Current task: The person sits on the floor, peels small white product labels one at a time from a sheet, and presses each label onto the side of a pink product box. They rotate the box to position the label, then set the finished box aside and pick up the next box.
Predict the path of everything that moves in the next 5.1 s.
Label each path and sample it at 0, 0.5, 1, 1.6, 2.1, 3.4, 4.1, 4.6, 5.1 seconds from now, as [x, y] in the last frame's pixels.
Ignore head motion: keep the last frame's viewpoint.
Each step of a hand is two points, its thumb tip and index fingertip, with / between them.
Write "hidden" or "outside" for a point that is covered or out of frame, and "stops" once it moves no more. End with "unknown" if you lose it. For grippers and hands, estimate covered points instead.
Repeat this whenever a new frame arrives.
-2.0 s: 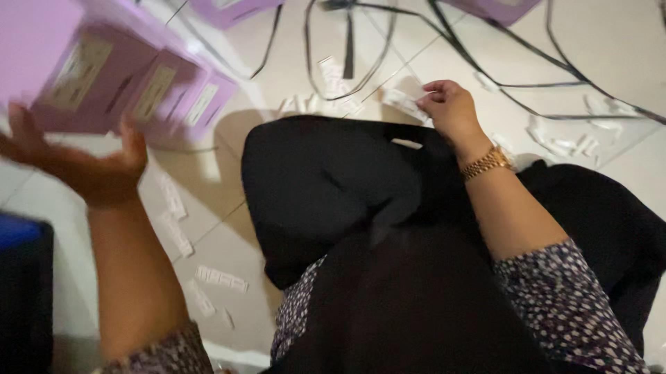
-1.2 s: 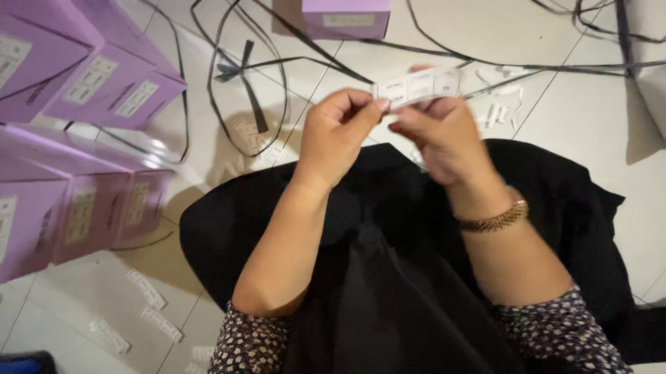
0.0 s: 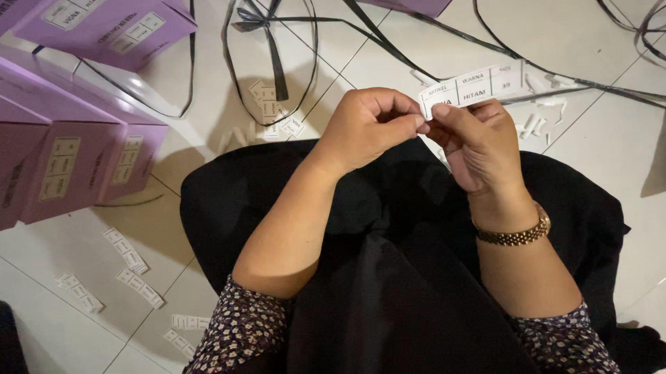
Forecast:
white product label: [470, 89] [477, 65] [446, 40] [461, 73] [471, 71] [460, 75] [450, 72] [460, 63] [468, 66]
curled white backing paper scrap: [354, 166] [354, 166] [354, 166] [354, 166] [354, 166] [354, 166] [362, 138] [369, 111] [366, 121]
left hand: [420, 120]/[423, 120] [440, 103]/[440, 97] [437, 66]/[439, 63] [408, 107]/[406, 106] [419, 105]/[421, 101] [389, 155]/[386, 150] [381, 159]/[378, 158] [409, 137]/[416, 129] [301, 94]/[281, 78]
right hand: [442, 106]/[437, 101] [456, 84]/[453, 69] [451, 51]/[433, 48] [435, 94]/[443, 75] [446, 86]/[449, 76] [449, 87]/[455, 83] [437, 83]/[444, 80] [448, 73]/[448, 73] [456, 73]/[459, 75]

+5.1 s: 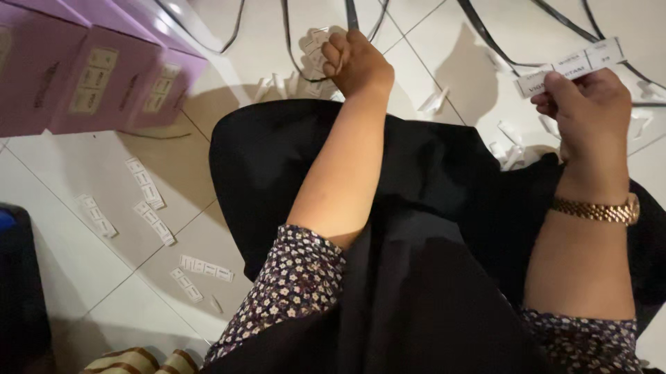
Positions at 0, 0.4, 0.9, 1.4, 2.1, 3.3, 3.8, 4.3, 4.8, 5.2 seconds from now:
white product label: [569, 68] [574, 73] [587, 84] [600, 64] [516, 95] [565, 73] [532, 81] [431, 86] stops
white product label: [322, 55] [322, 55] [364, 73] [407, 91] hidden [423, 85] [416, 64] [406, 42] [413, 62] [412, 61]
white product label: [338, 81] [338, 81] hidden hidden hidden [403, 90] [396, 76] [390, 62] stops
left hand: [371, 65]/[354, 44] outside [332, 54]/[312, 50] [447, 101]/[440, 77] [478, 87]/[476, 88] [396, 74]/[389, 56] [392, 69]/[381, 53] [381, 68]/[365, 52] [382, 75]/[361, 57] [395, 80]/[362, 58]
right hand: [553, 74]/[555, 76] [561, 78]/[562, 76] [594, 76]/[594, 84] [586, 73]/[588, 71] [488, 103]/[487, 105] [535, 63]/[530, 67] [493, 88]/[496, 88] [421, 135]/[421, 123] [410, 143]/[410, 129] [423, 138]/[421, 121]

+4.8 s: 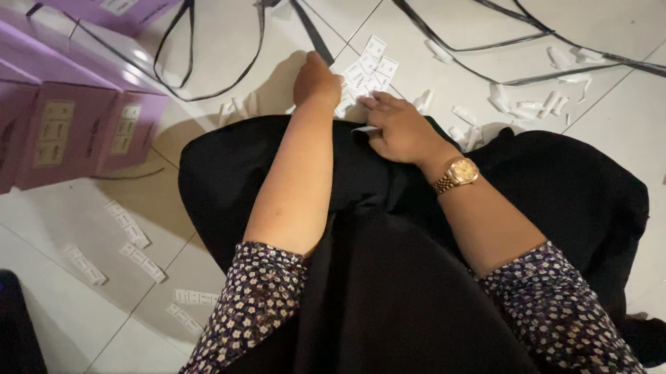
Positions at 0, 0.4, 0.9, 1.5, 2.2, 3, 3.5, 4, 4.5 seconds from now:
white product label: hidden [377, 105] [400, 98] [429, 81] [485, 57] [440, 48] [439, 45] [448, 47] [455, 46]
white product label: [366, 60] [364, 59] [356, 58] [348, 57] stops
white product label: [344, 63] [344, 62] [342, 63] [333, 54] [340, 54] [324, 54] stops
left hand: [340, 78]/[317, 64] [352, 80]/[317, 65] [361, 96]/[321, 63] [327, 65]/[308, 61] [351, 79]/[340, 65] [423, 175]/[422, 174] [426, 175]/[442, 164] [433, 175]/[431, 166] [439, 172]/[437, 159]
right hand: [376, 137]/[373, 124] [387, 130]/[383, 114] [398, 123]/[395, 91] [421, 99]/[417, 73] [470, 61]/[461, 64] [430, 60]/[421, 63] [433, 57]/[434, 61] [441, 58]/[437, 58] [447, 53]/[441, 52]

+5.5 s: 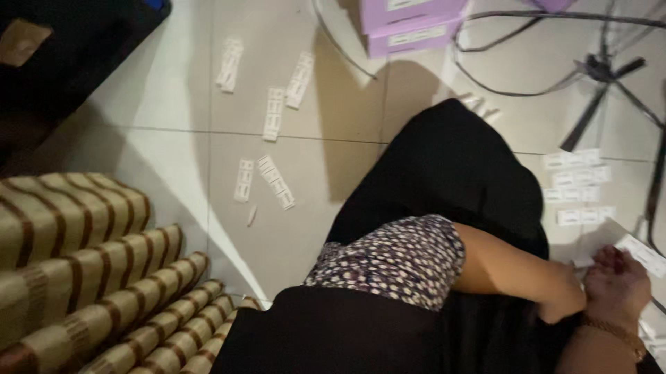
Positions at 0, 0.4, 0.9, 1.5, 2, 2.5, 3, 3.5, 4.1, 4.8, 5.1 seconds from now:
white product label: [585, 216] [585, 216] [585, 216] [585, 216] [585, 216] [585, 216] [570, 219] [569, 225] [583, 238] [621, 249] [664, 255]
white product label: [643, 256] [631, 254] [632, 256] [634, 252] [644, 251] [389, 72] [341, 128] [344, 128] [343, 124] [337, 122] [335, 120]
white product label: [572, 194] [572, 194] [572, 194] [572, 194] [572, 194] [572, 194] [572, 194] [578, 217] [575, 230] stops
left hand: [545, 311]/[546, 307] [550, 314]/[553, 310] [540, 314]/[548, 312] [529, 319]/[537, 300] [632, 240]/[622, 227] [373, 85]/[368, 77] [337, 128]/[328, 119] [335, 130]/[322, 116] [334, 129]/[322, 119] [596, 198]/[612, 169] [663, 268]/[660, 244]
right hand: [632, 249]/[625, 243] [621, 250]/[611, 249] [616, 249]/[609, 250] [630, 248]/[629, 251] [618, 245]/[611, 238] [546, 225]/[565, 202] [560, 225]/[573, 214] [562, 234]/[580, 224] [561, 234]/[582, 241] [619, 251]/[623, 240] [662, 274]/outside

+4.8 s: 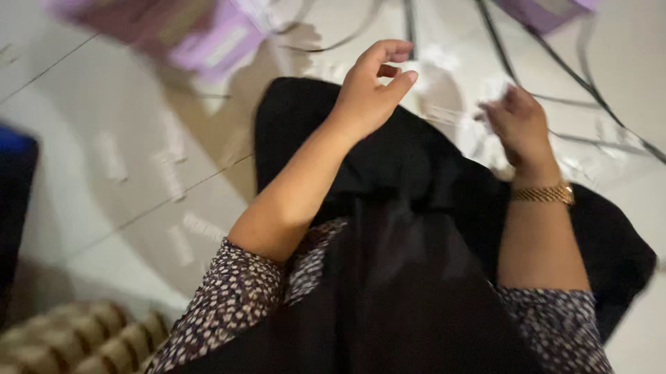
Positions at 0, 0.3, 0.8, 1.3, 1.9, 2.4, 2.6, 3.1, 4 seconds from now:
white product label: [493, 102] [514, 87] [515, 81] [504, 80] [508, 81] [510, 80] [512, 79] [506, 83] [493, 90]
left hand: [409, 77]/[405, 48] [512, 96]/[506, 79] [497, 75]/[489, 77] [487, 80]/[477, 81] [484, 77]/[477, 76] [468, 31]/outside outside [108, 19]/outside [113, 16]/outside
right hand: [487, 104]/[486, 94] [516, 101]/[520, 84] [511, 94]/[523, 89] [516, 84]/[511, 87] [514, 90]/[520, 91] [521, 86]/[521, 87] [523, 86]/[522, 87] [518, 90]/[518, 92] [511, 96]/[506, 102]

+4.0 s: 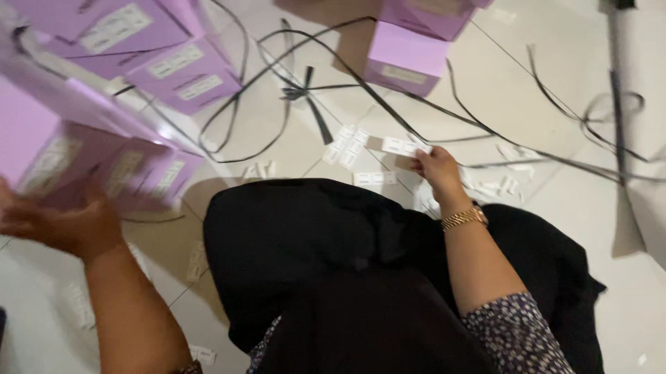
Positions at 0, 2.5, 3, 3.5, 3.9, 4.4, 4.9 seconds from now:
white product label: [406, 148] [401, 160] [401, 161] [404, 160] [407, 154] stops
pink product box: [31, 145] hidden hidden hidden [73, 171] [78, 162] [54, 224]
right hand: [418, 150]/[417, 155] [428, 160]/[415, 164] [417, 160]/[416, 166] [420, 163]/[421, 163] stops

